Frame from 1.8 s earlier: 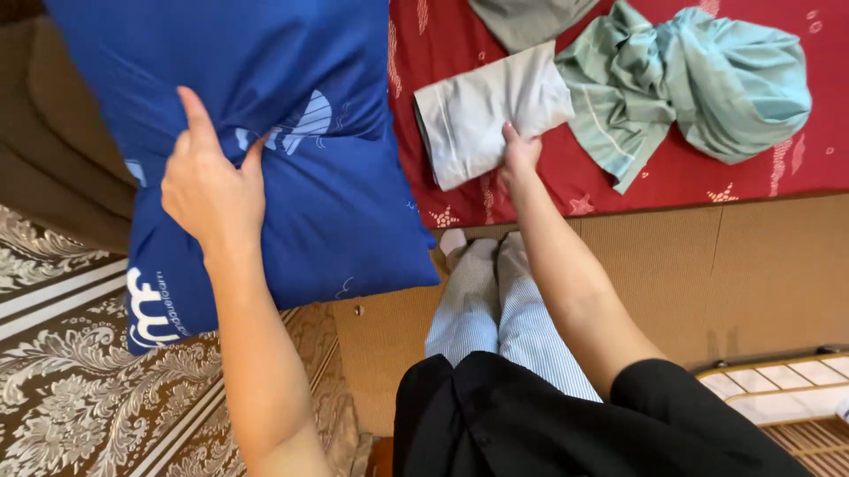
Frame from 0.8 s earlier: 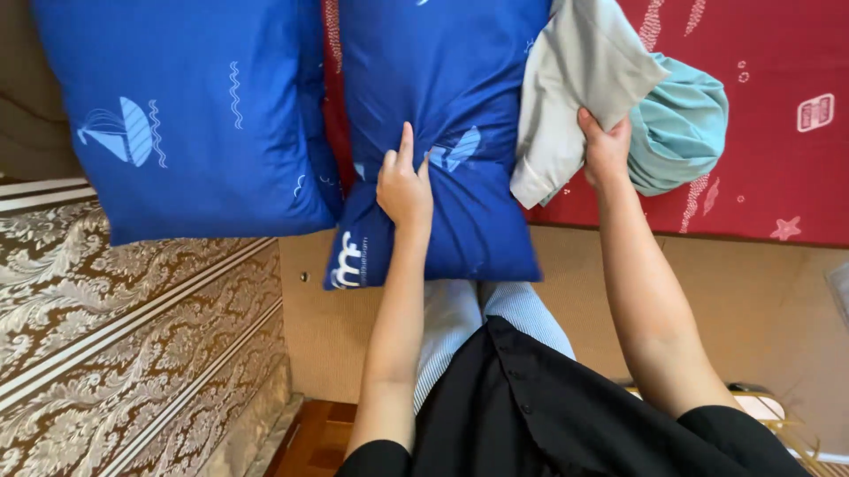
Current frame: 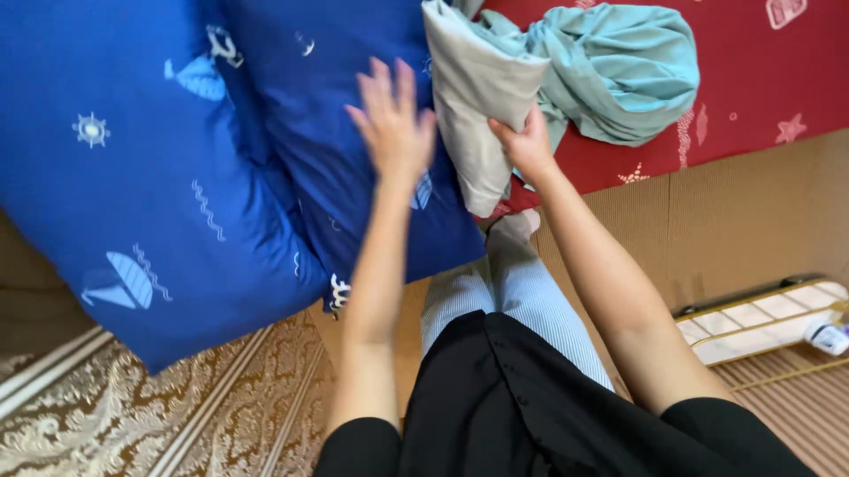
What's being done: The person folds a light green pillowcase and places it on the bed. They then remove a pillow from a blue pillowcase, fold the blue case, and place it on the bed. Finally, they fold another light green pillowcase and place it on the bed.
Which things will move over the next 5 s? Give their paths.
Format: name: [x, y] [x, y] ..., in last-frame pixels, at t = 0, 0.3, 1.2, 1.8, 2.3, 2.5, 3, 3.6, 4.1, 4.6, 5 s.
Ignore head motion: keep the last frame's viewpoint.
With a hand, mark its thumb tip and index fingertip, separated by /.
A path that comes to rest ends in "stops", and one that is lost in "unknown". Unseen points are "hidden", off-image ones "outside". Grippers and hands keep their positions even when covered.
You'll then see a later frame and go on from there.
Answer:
folded light grey pillowcase: [480, 99] [558, 122] outside stops
light green pillowcase with white piping: [610, 73] [610, 73] [610, 73] [611, 79] [562, 111] [643, 83] [617, 103] [708, 62] [661, 157] [629, 131] [628, 109]
left hand: [428, 113]/[391, 66] [529, 113]/[501, 63] unknown
right hand: [492, 120]/[508, 90] [603, 121]/[603, 86] outside [739, 90]/[723, 98] [650, 86]/[641, 70] [815, 34]/[824, 15] [705, 40]/[763, 8] outside outside/[833, 192] [783, 97]/[792, 96] outside

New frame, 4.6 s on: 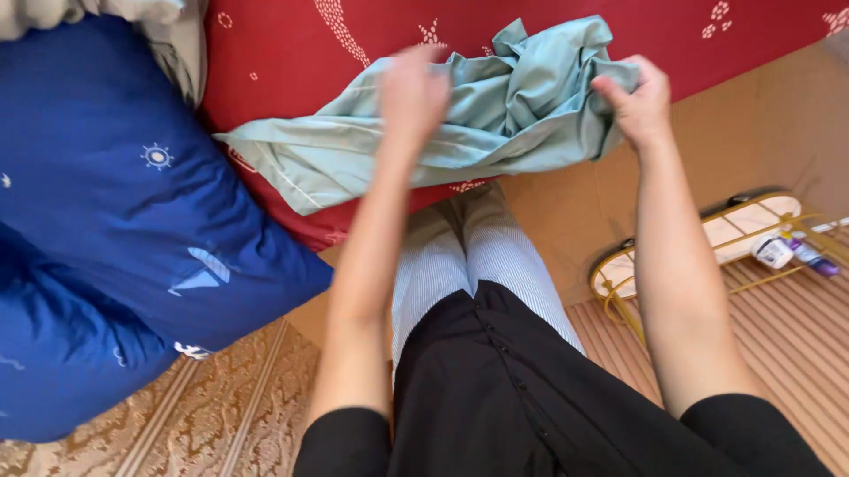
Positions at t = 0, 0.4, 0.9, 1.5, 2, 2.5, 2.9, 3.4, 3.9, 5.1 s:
light green pillowcase with white piping: [458, 126] [434, 116] [436, 96] [401, 128] [484, 91] [435, 115] [459, 123] [405, 90] [414, 92] [445, 56]
left hand: [433, 70]/[429, 50] [562, 3]/outside [561, 54]/[572, 38] [524, 96]/[548, 79] [328, 134]/[325, 120] [311, 147]/[317, 133] [424, 145]/[429, 141] [339, 183]/[343, 172] [330, 174]/[331, 163] [205, 73]/[203, 61]
right hand: [596, 85]/[610, 78] [678, 75]/[659, 74] [803, 26]/[780, 23] [591, 81]/[575, 82] [772, 35]/outside [485, 143]/[448, 117] [496, 154]/[462, 115] [440, 114]/[426, 62] [493, 120]/[478, 88] outside

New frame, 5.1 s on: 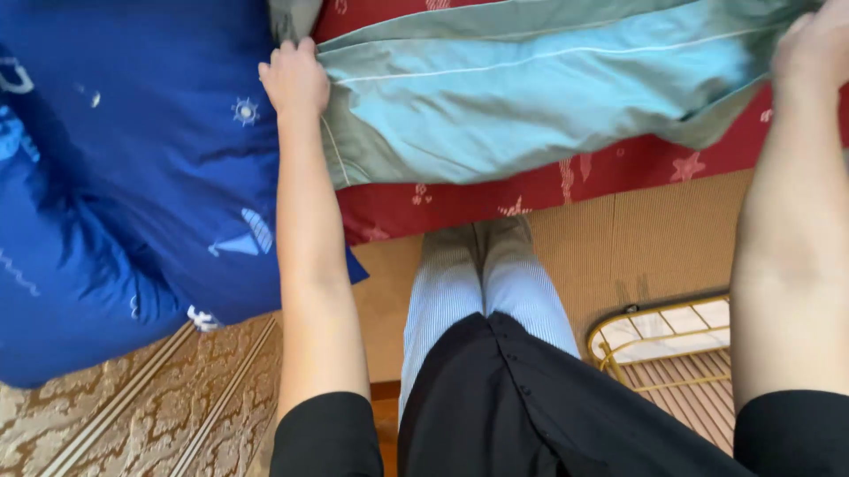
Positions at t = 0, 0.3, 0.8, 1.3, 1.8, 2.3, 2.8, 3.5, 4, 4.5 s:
light green pillowcase with white piping: [537, 95] [509, 92] [517, 83] [545, 92] [546, 83] [569, 76] [562, 92] [411, 113] [422, 109] [421, 104]
left hand: [310, 62]/[311, 51] [468, 131]/[466, 105] [542, 135]/[551, 123] [558, 157]/[573, 144] [733, 29]/[740, 21] [786, 3]/outside [721, 5]/outside [326, 58]/[325, 49] [319, 54]/[319, 47] [406, 131]/[396, 87]
right hand: [817, 12]/[821, 7] [716, 96]/[728, 101] [655, 136]/[657, 142] [733, 147]/[724, 148] [677, 178]/[701, 159] [705, 162]/[721, 156] [653, 182]/[670, 177] [347, 198]/[338, 174] [365, 190]/[358, 172] [466, 159]/[488, 119]

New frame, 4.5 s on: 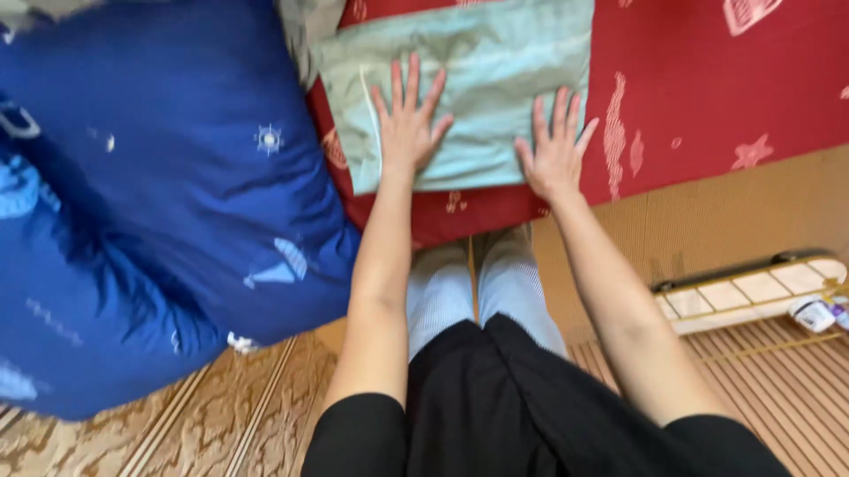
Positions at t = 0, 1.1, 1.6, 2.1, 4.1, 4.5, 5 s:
light green pillowcase with white piping: [464, 93] [533, 117] [549, 128] [529, 129] [595, 162] [601, 169] [516, 159]
left hand: [448, 123]/[437, 75] [422, 83]/[407, 78] [410, 214]/[433, 203] [416, 128]/[409, 120] [605, 109]/[605, 90] [555, 108]/[577, 88] [428, 115]/[405, 71]
right hand: [513, 148]/[539, 102] [647, 44]/[651, 42] [679, 199]/[673, 191] [648, 120]/[653, 117] [616, 213]/[604, 202] [603, 224]/[602, 213] [596, 152]/[631, 140]

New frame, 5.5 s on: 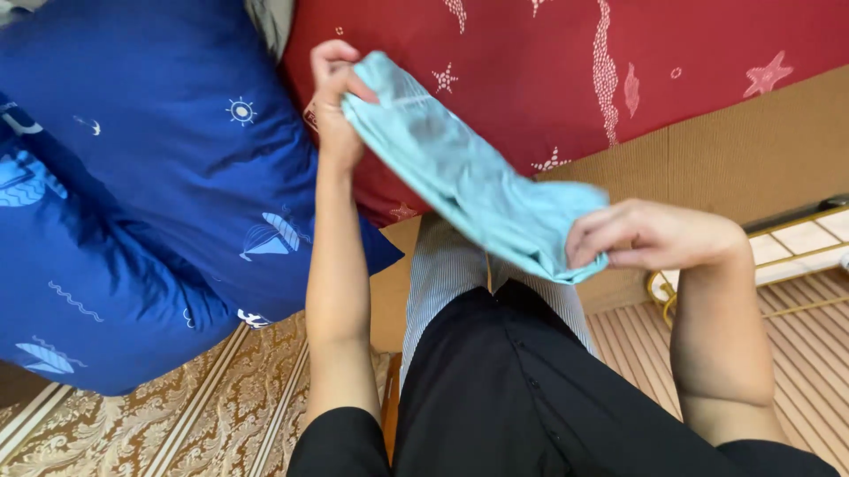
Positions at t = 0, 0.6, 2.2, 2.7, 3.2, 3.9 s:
light green pillowcase with white piping: [471, 179] [490, 88] outside outside outside [426, 97]
left hand: [387, 91]/[377, 95] [448, 149]/[425, 71] outside outside outside [397, 193]/[353, 122]
right hand: [603, 244]/[576, 242] [557, 97]/[544, 100] unknown

